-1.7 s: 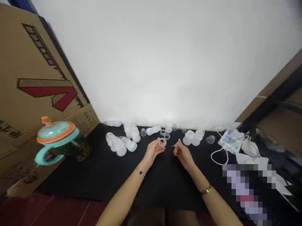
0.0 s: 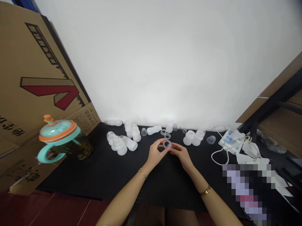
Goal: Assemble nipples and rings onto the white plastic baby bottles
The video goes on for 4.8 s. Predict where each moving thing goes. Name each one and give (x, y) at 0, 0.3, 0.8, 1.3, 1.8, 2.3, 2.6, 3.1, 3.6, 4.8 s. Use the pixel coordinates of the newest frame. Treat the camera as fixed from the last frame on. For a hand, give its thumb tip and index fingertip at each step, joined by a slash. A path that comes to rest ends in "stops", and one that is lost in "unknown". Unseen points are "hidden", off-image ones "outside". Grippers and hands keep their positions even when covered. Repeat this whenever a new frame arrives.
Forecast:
left hand: (169, 148)/(167, 140) (170, 149)/(168, 141) (170, 150)/(169, 142) (171, 149)/(170, 143) (169, 146)/(169, 146) (168, 146)/(169, 146) (168, 146)/(169, 146) (167, 145)/(168, 145) (167, 145)/(168, 144) (170, 148)/(167, 143)

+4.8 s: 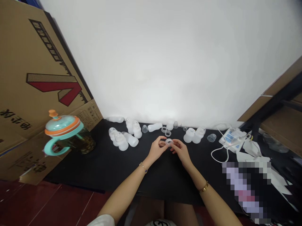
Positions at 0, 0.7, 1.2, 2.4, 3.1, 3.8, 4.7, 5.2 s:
right hand: (170, 143)/(171, 142) (168, 146)/(167, 145) (168, 145)/(167, 145) (169, 145)/(168, 146) stops

